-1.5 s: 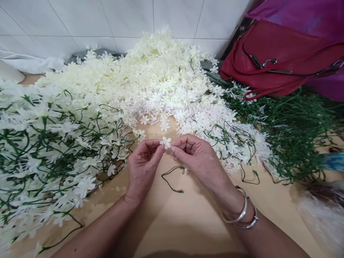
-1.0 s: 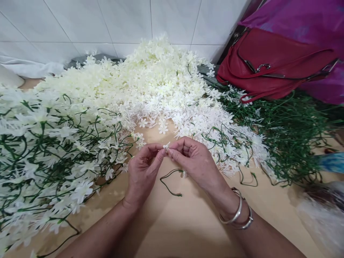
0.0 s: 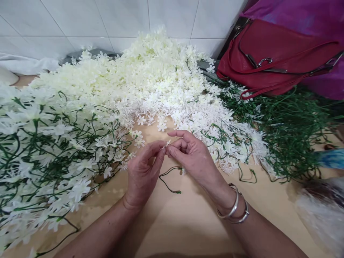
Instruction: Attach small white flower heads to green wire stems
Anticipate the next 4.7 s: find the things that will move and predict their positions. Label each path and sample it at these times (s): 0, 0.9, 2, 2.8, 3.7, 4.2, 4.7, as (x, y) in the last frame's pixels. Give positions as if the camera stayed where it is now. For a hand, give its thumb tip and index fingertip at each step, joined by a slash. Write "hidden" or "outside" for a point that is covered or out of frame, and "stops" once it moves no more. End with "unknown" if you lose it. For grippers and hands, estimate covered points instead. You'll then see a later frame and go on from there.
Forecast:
green wire stem: (161, 177) (173, 179) (159, 175) (177, 162) (163, 170) (164, 176) (163, 175)
small white flower head: (168, 144) (184, 133) (162, 149) (187, 135) (176, 152) (174, 154) (169, 150)
left hand: (164, 150)/(166, 146) (176, 194)/(176, 195) (159, 150)/(158, 150) (181, 182)/(177, 182) (167, 152)/(167, 154) (168, 154)/(169, 157) (166, 153)/(167, 157)
right hand: (166, 147)/(168, 139) (184, 128)/(186, 134) (164, 154)/(162, 150) (186, 131)/(187, 131) (172, 151)/(176, 152) (170, 154)/(176, 155) (166, 151)/(172, 152)

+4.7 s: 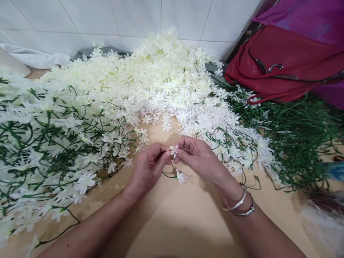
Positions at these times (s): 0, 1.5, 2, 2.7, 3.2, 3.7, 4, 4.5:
green wire stem: (166, 175) (167, 173) (171, 165) hidden hidden hidden hidden hidden
small white flower head: (174, 150) (176, 151) (174, 141) hidden hidden hidden hidden hidden
left hand: (170, 153)/(170, 157) (170, 153)/(173, 156) (168, 149)/(168, 143) (159, 132)/(164, 117) (185, 129)/(185, 112) (177, 136)/(182, 131) (172, 122)/(172, 124) (169, 123)/(175, 113)
right hand: (171, 151)/(176, 152) (173, 150)/(177, 151) (176, 141)/(178, 145) (180, 139)/(179, 143) (201, 131)/(198, 128) (185, 136)/(183, 135) (194, 130)/(193, 129) (199, 129)/(196, 128)

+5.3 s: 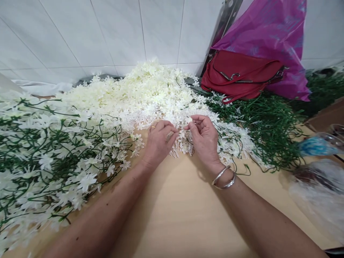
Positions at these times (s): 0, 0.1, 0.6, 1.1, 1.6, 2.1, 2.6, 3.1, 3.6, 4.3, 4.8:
green wire stem: hidden hidden (167, 124) (160, 121) (151, 118) (149, 123) (147, 128) (146, 133) stops
small white flower head: hidden hidden hidden hidden (179, 127) (178, 126) (168, 132) (160, 161) (161, 165) (169, 160) (171, 156)
left hand: (175, 132)/(177, 133) (169, 126)/(171, 127) (157, 118)/(156, 122) (149, 114)/(150, 113) (155, 115)/(158, 106) (176, 126)/(177, 128) (169, 131)/(164, 136) (159, 159)/(159, 162) (162, 162)/(165, 165) (165, 167)/(167, 162) (158, 142)/(160, 142)
right hand: (190, 122)/(191, 118) (189, 123)/(190, 119) (183, 125)/(183, 123) (182, 125)/(184, 125) (183, 126)/(182, 123) (179, 127)/(183, 125) (181, 152)/(180, 158) (167, 156)/(166, 159) (167, 162)/(165, 167) (167, 160)/(168, 161) (171, 157)/(174, 158)

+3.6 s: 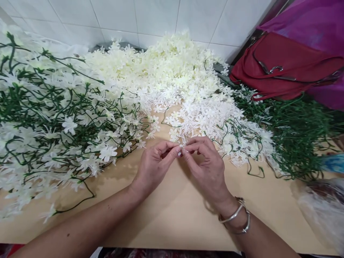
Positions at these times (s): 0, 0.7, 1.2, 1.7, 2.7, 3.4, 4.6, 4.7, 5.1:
green wire stem: (164, 116) (164, 116) (164, 116) (161, 124) (154, 145) (157, 144) stops
small white flower head: (180, 151) (190, 148) (195, 146) (197, 145) (191, 156) (182, 157) (181, 156) (180, 157) (184, 152)
left hand: (181, 148)/(182, 151) (185, 154)/(186, 149) (175, 128)/(176, 128) (171, 120)/(174, 118) (181, 158)/(183, 158) (177, 157)/(179, 161) (176, 157)/(178, 162) (176, 157)/(178, 161) (177, 157)/(180, 160)
right hand: (185, 149)/(184, 154) (187, 148)/(188, 148) (190, 145)/(193, 146) (191, 145)/(193, 146) (189, 153)/(189, 157) (181, 156)/(183, 159) (182, 154)/(185, 158) (181, 154)/(184, 158) (187, 149)/(186, 148)

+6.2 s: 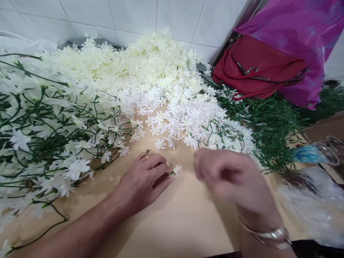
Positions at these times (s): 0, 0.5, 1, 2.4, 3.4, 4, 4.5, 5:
green wire stem: (168, 174) (157, 177) (152, 186) (154, 175) stops
small white flower head: (177, 171) (179, 174) (170, 192) (173, 192) stops
small white flower head: hidden hidden hidden (165, 131) (169, 138) (177, 133) (171, 137) (169, 137)
left hand: (172, 175)/(172, 174) (153, 158)/(152, 156) (150, 162)/(158, 160) (163, 131)/(160, 134) (165, 131)/(156, 129) (158, 134)/(160, 133) (165, 138)/(166, 137) (172, 137)/(169, 136)

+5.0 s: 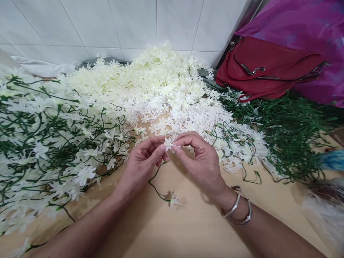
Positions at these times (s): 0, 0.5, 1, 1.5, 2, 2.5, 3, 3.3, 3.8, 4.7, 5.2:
green wire stem: (149, 182) (149, 182) (149, 182) (163, 164) (153, 176) (153, 178) (156, 183) (158, 180) (158, 182) (154, 181) (142, 154)
small white flower head: (175, 201) (175, 201) (175, 201) (151, 200) (159, 192) (166, 192) (172, 194) (176, 189) (175, 189) (165, 189) (153, 165)
small white flower head: (168, 144) (173, 146) (182, 137) (183, 137) (176, 146) (173, 152) (171, 153) (170, 153) (172, 152) (171, 156) (156, 129)
left hand: (171, 144)/(169, 143) (172, 148)/(175, 143) (165, 151)/(165, 147) (164, 161)/(162, 165) (169, 153)/(169, 153) (170, 156)/(170, 155) (168, 157)/(166, 160) (168, 156)/(167, 158) (169, 156)/(169, 156) (167, 157)/(168, 160) (147, 139)/(148, 133)
right hand: (174, 146)/(174, 149) (174, 146)/(176, 151) (182, 139)/(185, 140) (183, 138)/(187, 138) (176, 146)/(177, 147) (172, 151)/(175, 152) (169, 155)/(173, 155) (169, 153)/(172, 155) (170, 153)/(174, 151) (171, 156)/(174, 158) (182, 139)/(184, 139)

